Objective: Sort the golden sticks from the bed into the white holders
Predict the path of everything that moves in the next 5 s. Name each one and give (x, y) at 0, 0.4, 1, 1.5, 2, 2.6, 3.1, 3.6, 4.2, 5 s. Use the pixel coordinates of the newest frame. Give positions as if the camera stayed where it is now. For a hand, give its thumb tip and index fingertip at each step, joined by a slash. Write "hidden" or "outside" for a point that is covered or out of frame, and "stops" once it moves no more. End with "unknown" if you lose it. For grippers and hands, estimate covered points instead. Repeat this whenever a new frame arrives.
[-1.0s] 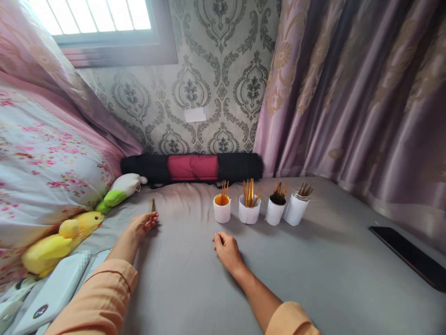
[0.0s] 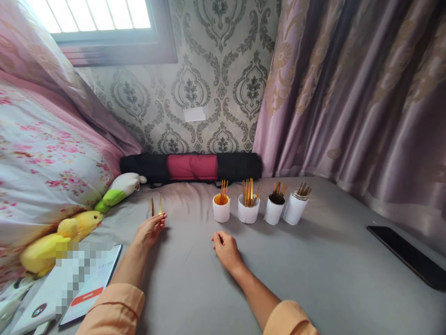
golden stick: (164, 208) (172, 210) (190, 221) (199, 229) (200, 231) (200, 230) (204, 231) (207, 228) (209, 228) (214, 231)
right hand: (215, 233)/(212, 241) (215, 233)/(212, 241) (215, 233)/(211, 241) (216, 233)/(212, 241) (215, 232)/(211, 240) (210, 229)/(207, 240) (205, 223)/(203, 235) (203, 228)/(206, 236) (206, 231)/(209, 238) (212, 232)/(211, 238)

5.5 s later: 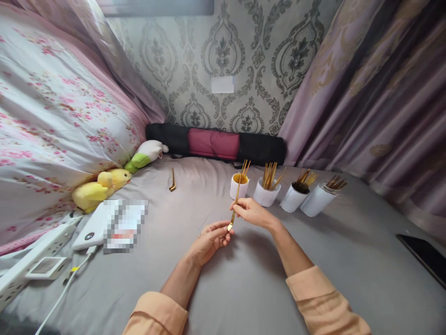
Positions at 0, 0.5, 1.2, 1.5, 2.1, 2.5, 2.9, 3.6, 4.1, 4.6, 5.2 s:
golden stick: (235, 205) (237, 207) (238, 207) (238, 208) (240, 208) (240, 208) (240, 206) (249, 183) (256, 161) (245, 168) (241, 169)
right hand: (235, 207)/(231, 211) (237, 208)/(232, 212) (237, 203)/(234, 208) (239, 195)/(237, 201) (249, 179)/(245, 183) (251, 178)/(249, 182) (252, 177)/(250, 183) (270, 156)/(268, 161) (275, 140)/(271, 144) (255, 147)/(252, 151) (245, 153)/(242, 157)

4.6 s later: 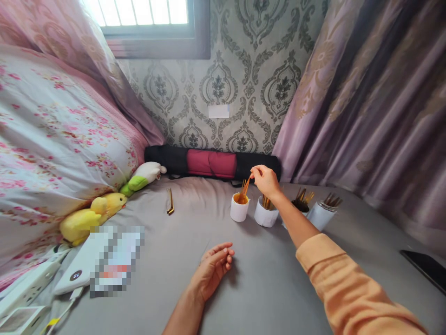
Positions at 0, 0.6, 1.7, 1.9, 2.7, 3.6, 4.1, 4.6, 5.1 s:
right hand: (253, 169)/(251, 172) (244, 174)/(241, 178) (242, 177)/(239, 180) (242, 177)/(240, 179) (244, 176)/(241, 178) (238, 201)/(233, 206) (234, 222)/(230, 231) (233, 232)/(231, 240) (232, 234)/(230, 241)

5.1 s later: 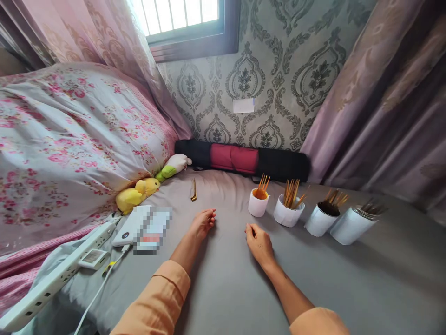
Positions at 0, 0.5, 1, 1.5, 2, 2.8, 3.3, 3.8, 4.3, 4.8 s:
left hand: (214, 211)/(215, 210) (203, 199)/(202, 200) (193, 197)/(192, 196) (193, 196)/(192, 195) (195, 196)/(195, 196) (196, 198)/(195, 198) (196, 197)/(194, 198) (198, 193)/(195, 193) (201, 190)/(200, 190) (205, 191)/(206, 191)

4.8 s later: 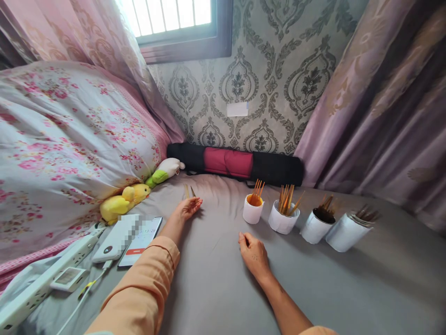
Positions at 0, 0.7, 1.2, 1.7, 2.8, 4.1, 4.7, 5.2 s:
golden stick: (193, 194) (199, 199) (204, 206) (215, 214) (229, 229) (247, 235) stops
left hand: (197, 198)/(198, 197) (198, 203)/(207, 204) (210, 215)/(211, 210) (219, 224)/(221, 219) (234, 251)/(240, 245) (250, 268)/(255, 261) (243, 259)/(251, 262) (242, 262)/(248, 259)
right hand: (242, 235)/(241, 246) (241, 235)/(241, 245) (242, 235)/(240, 245) (242, 232)/(240, 242) (248, 228)/(241, 234) (244, 234)/(244, 241) (244, 235)/(243, 242) (242, 239)/(241, 244)

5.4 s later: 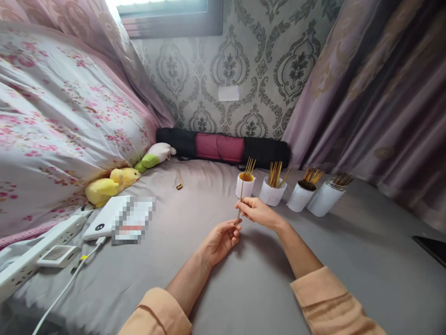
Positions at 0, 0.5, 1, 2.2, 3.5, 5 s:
golden stick: (240, 201) (244, 202) (244, 204) (246, 201) (267, 164) (251, 171)
left hand: (236, 226)/(240, 220) (235, 228)/(238, 219) (237, 228)/(239, 220) (237, 226)/(239, 221) (212, 209)/(217, 207) (206, 205)/(212, 202)
right hand: (238, 203)/(235, 209) (241, 202)/(238, 207) (246, 189)/(244, 195) (257, 172)/(256, 178) (288, 142)/(284, 148) (258, 159)/(255, 163)

